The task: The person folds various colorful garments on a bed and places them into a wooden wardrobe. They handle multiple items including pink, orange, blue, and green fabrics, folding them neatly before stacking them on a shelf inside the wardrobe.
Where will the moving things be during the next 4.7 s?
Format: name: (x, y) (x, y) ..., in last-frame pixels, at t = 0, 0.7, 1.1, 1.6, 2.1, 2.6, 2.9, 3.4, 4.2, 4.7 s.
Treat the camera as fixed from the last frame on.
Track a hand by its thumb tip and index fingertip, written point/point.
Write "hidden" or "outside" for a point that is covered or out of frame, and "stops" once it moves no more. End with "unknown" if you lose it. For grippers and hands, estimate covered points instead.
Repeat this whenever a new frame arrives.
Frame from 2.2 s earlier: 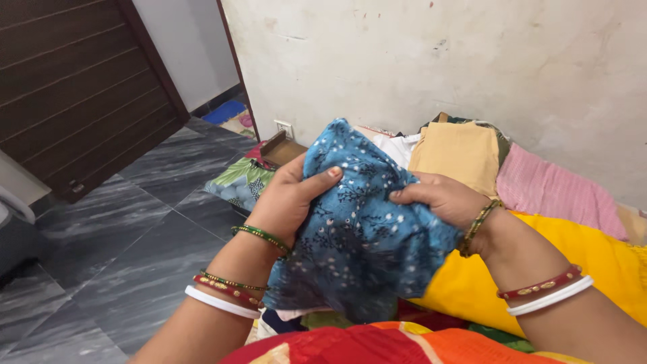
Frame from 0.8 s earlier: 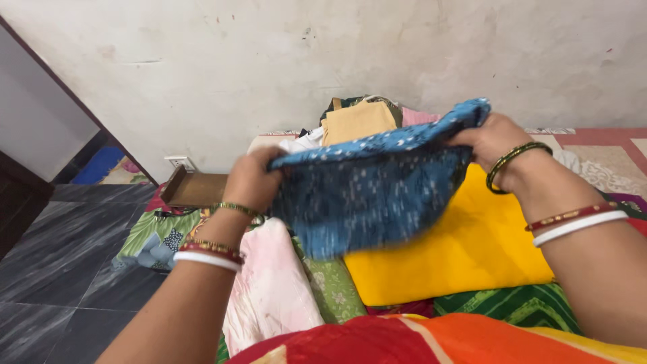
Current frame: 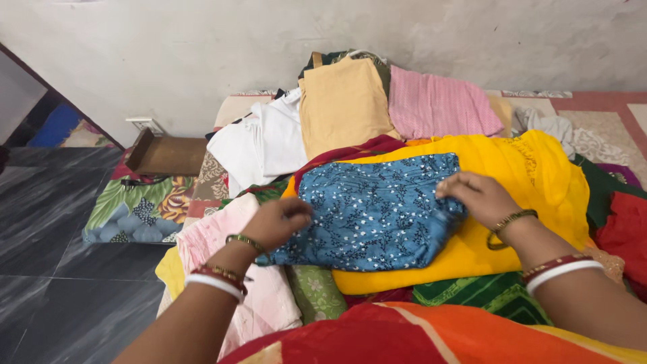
blue floral garment: (372, 214) (372, 213) (376, 215) (378, 213) (389, 211) (378, 213) (377, 212) (380, 209) (361, 210) (362, 207)
left hand: (304, 222)/(307, 212) (311, 200)/(301, 190) (318, 196)/(314, 176) (300, 193)/(297, 178) (359, 215)/(373, 193) (315, 216)/(316, 193) (319, 214)/(313, 187) (295, 219)/(290, 204) (274, 268)/(272, 252) (266, 239)/(262, 229)
right hand: (444, 192)/(440, 192) (438, 193)/(437, 178) (419, 176)/(415, 165) (426, 179)/(432, 164) (423, 213)/(416, 204) (436, 222)/(431, 210) (436, 221)/(429, 207) (425, 208)/(421, 192) (347, 189)/(344, 178) (378, 180)/(380, 168)

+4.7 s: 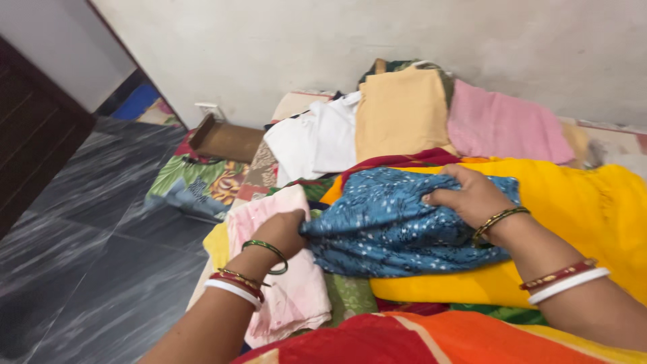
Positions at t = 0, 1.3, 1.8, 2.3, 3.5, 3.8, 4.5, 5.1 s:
blue floral garment: (404, 224) (408, 263) (413, 261) (409, 262) (391, 249) (391, 249) (391, 249) (413, 259)
beige folded garment: (402, 114) (402, 114) (402, 114) (402, 114) (402, 114) (410, 108) (384, 118) (283, 297)
left hand: (304, 235)/(302, 225) outside/(377, 351) (365, 224)/(375, 204) (344, 223)/(346, 210) (373, 147)/(341, 140) (391, 138)/(375, 146) (335, 78)/(336, 75) (235, 287)/(242, 286)
right hand: (428, 202)/(432, 189) (456, 358)/(450, 347) (479, 246)/(482, 232) (480, 245)/(490, 231) (447, 234)/(459, 209) (448, 233)/(461, 207) (444, 233)/(454, 210) (415, 233)/(428, 203)

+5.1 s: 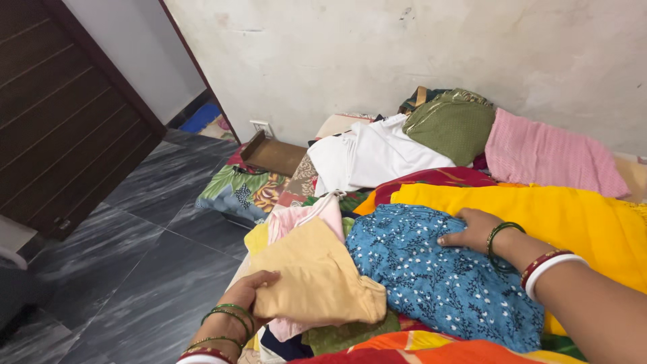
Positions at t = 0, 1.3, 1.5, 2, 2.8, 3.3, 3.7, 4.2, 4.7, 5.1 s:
blue floral garment: (440, 273) outside outside hidden hidden hidden hidden hidden hidden hidden
beige folded garment: (315, 278) outside outside hidden hidden hidden hidden hidden hidden hidden
left hand: (275, 268)/(280, 271) (406, 361)/(424, 332) outside unknown
right hand: (441, 246)/(457, 220) outside outside unknown

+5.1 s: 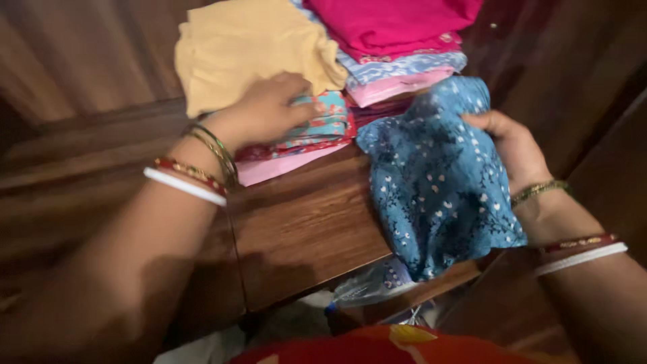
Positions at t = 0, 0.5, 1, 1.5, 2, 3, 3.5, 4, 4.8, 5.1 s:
blue floral garment: (440, 177) (407, 146) (340, 69) (311, 87) (303, 92) (279, 91) (251, 78) (281, 108) hidden hidden
left hand: (315, 110)/(308, 92) (298, 77)/(347, 83) outside (272, 64)/(278, 65) (275, 120)/(253, 77) (318, 53)/(304, 23) (360, 113)/(334, 49) (308, 280)/(266, 215) unknown
right hand: (465, 115)/(443, 119) (428, 48)/(401, 51) outside (354, 102)/(378, 42) (377, 127)/(376, 86) (354, 176)/(373, 122) (344, 179)/(359, 130) (325, 210)/(342, 169) unknown

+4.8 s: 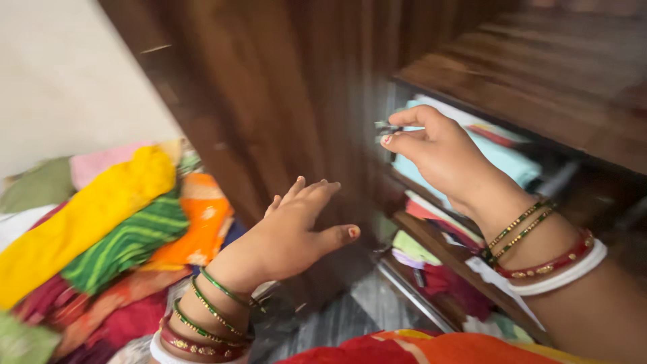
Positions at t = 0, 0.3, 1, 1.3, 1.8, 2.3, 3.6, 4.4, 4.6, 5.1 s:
light green floral garment: (20, 339) (20, 339) (20, 339) (20, 339) (28, 359) (7, 360) (86, 257) (80, 259) (79, 259) (48, 255)
left hand: (354, 234)/(334, 187) (204, 261)/(196, 209) outside outside (11, 312)/outside outside outside outside outside outside
right hand: (388, 142)/(389, 124) (202, 189)/(201, 179) outside outside/(4, 250) (61, 282)/(45, 258) (50, 290)/(54, 259) (97, 242)/(109, 218) (92, 247)/(106, 222) (90, 249)/(99, 218) (10, 292)/(33, 260)

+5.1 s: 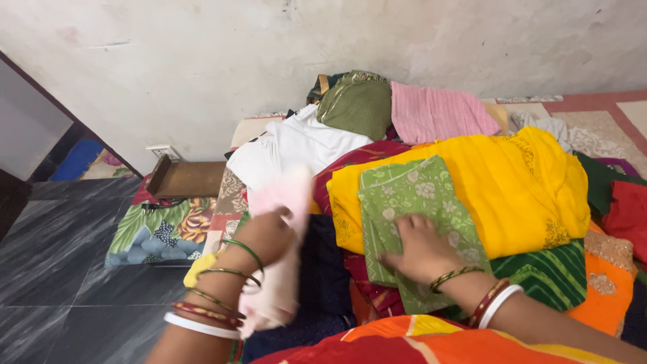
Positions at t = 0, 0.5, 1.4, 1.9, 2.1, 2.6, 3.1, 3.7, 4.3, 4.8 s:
pale pink and white garment: (278, 248) (291, 248) (291, 248) (291, 248) (291, 248) (291, 248) (291, 248) (280, 250) (269, 168) (403, 222)
light green floral garment: (420, 227) (418, 224) (463, 213) (473, 210) (475, 198) (500, 211) (497, 212) (442, 191) (450, 179) (567, 137)
left hand: (293, 226)/(289, 216) (342, 253)/(338, 239) (379, 254)/(377, 242) (374, 248)/(370, 236) (383, 245)/(378, 235) (422, 249)/(417, 239) (322, 225)/(304, 208) (306, 265)/(293, 248) (256, 172)/(256, 151) (385, 270)/(400, 251)
right hand: (382, 257)/(397, 220) (460, 212)/(463, 213) (486, 197)/(489, 191) (431, 201)/(432, 182) (503, 174)/(507, 151) (553, 207)/(570, 206) (539, 209)/(570, 200) (433, 168)/(424, 167) (471, 136)/(459, 127) (566, 94)/(571, 87)

